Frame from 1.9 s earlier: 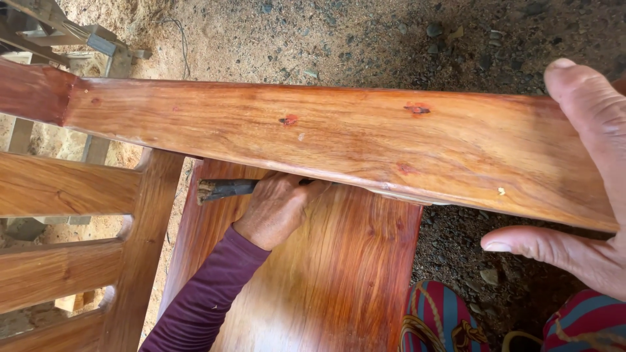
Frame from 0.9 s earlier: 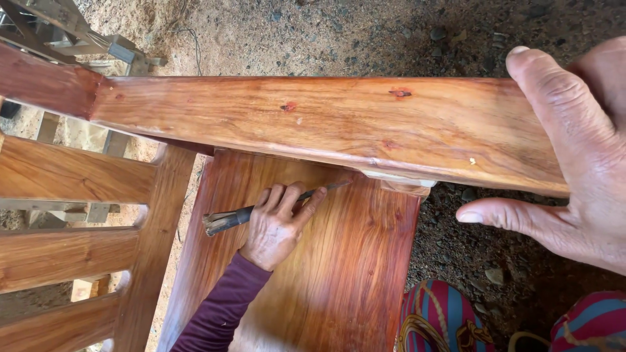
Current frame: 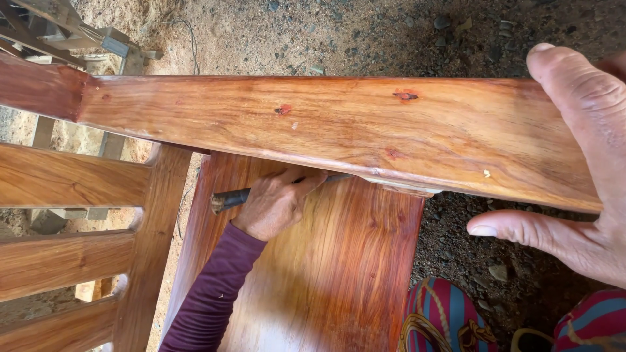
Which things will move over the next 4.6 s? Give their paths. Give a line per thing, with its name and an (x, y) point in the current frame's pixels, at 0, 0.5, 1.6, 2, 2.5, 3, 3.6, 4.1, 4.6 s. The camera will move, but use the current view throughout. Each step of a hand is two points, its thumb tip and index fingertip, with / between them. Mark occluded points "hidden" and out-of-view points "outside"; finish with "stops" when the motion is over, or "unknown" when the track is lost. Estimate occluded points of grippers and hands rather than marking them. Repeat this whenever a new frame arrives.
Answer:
chisel with black-wrapped wooden handle: (278, 190) (275, 178) (278, 175) (275, 174) (238, 198) (272, 193) (277, 189) (279, 189) (285, 180)
left hand: (295, 198)/(323, 172) (287, 187)/(317, 162) (305, 186)/(330, 169) (300, 185)/(327, 168) (265, 205)/(290, 177) (293, 201)/(322, 183) (292, 200)/(321, 177) (290, 197)/(320, 175) (290, 192)/(323, 168)
right hand: (480, 225)/(544, 55) (489, 230)/(566, 56) (488, 233)/(559, 70) (496, 233)/(562, 67) (493, 226)/(556, 67) (488, 224)/(556, 67) (485, 218)/(557, 64) (483, 224)/(555, 72) (495, 233)/(561, 71)

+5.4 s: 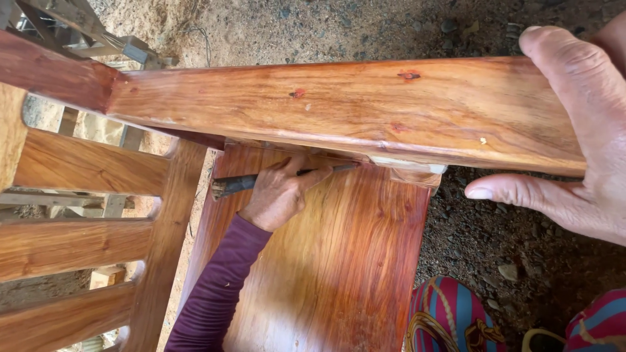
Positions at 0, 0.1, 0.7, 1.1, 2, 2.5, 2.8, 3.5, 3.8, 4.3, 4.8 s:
chisel with black-wrapped wooden handle: (285, 177) (286, 170) (269, 176) (268, 187) (279, 173) (281, 170) (285, 174) (266, 194) (303, 230) (326, 229) (327, 228)
left hand: (298, 187)/(328, 167) (301, 182)/(330, 163) (284, 188)/(313, 161) (279, 203)/(309, 172) (286, 183)/(314, 163) (287, 183)/(318, 163) (290, 182)/(319, 162) (283, 197)/(306, 167) (308, 216)/(316, 185) (328, 219)/(334, 185) (331, 210)/(338, 181)
right hand: (483, 188)/(534, 41) (482, 194)/(531, 42) (486, 193)/(536, 40) (479, 189)/(537, 36) (479, 190)/(540, 34) (474, 192)/(531, 38) (470, 189)/(522, 41) (481, 194)/(532, 39) (486, 194)/(547, 44) (512, 202)/(566, 35) (511, 209)/(580, 32)

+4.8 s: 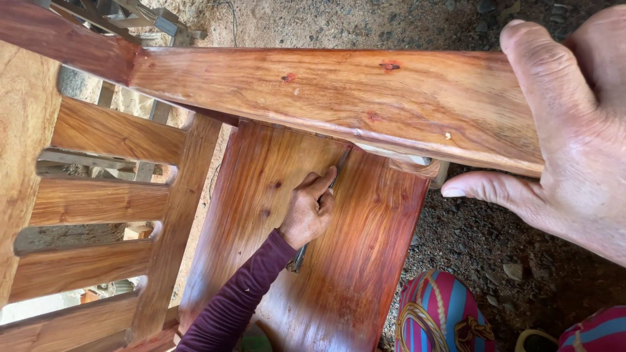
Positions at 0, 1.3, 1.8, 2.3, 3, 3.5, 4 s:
chisel with black-wrapped wooden handle: (320, 209) (281, 171) (280, 150) (277, 158) (244, 169) (282, 153) (277, 144)
left hand: (325, 193)/(333, 167) (292, 183)/(318, 155) (295, 165)/(319, 147) (284, 170)/(309, 149) (267, 176)/(287, 154) (312, 165)/(317, 155) (304, 156)/(313, 151)
right hand: (460, 199)/(511, 38) (457, 183)/(497, 35) (440, 183)/(470, 47) (440, 185)/(474, 51) (447, 176)/(478, 42) (458, 176)/(493, 40) (458, 176)/(496, 42)

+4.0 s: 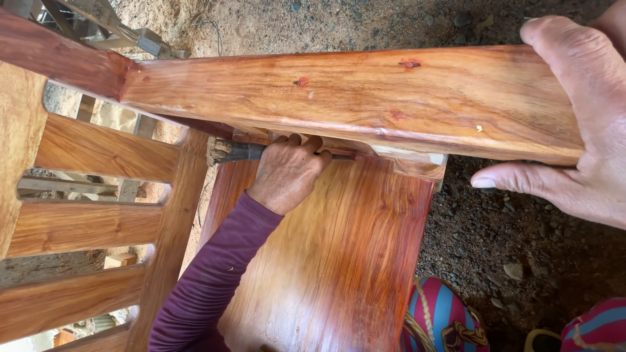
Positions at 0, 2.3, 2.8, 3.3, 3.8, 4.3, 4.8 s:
chisel with black-wrapped wooden handle: (282, 154) (324, 174) (319, 169) (291, 166) (305, 180) (315, 184) (311, 180)
left hand: (311, 166)/(320, 159) (329, 186)/(361, 163) (322, 183)/(354, 156) (306, 183)/(335, 155) (322, 191)/(347, 162) (334, 194)/(354, 166) (330, 190)/(349, 164)

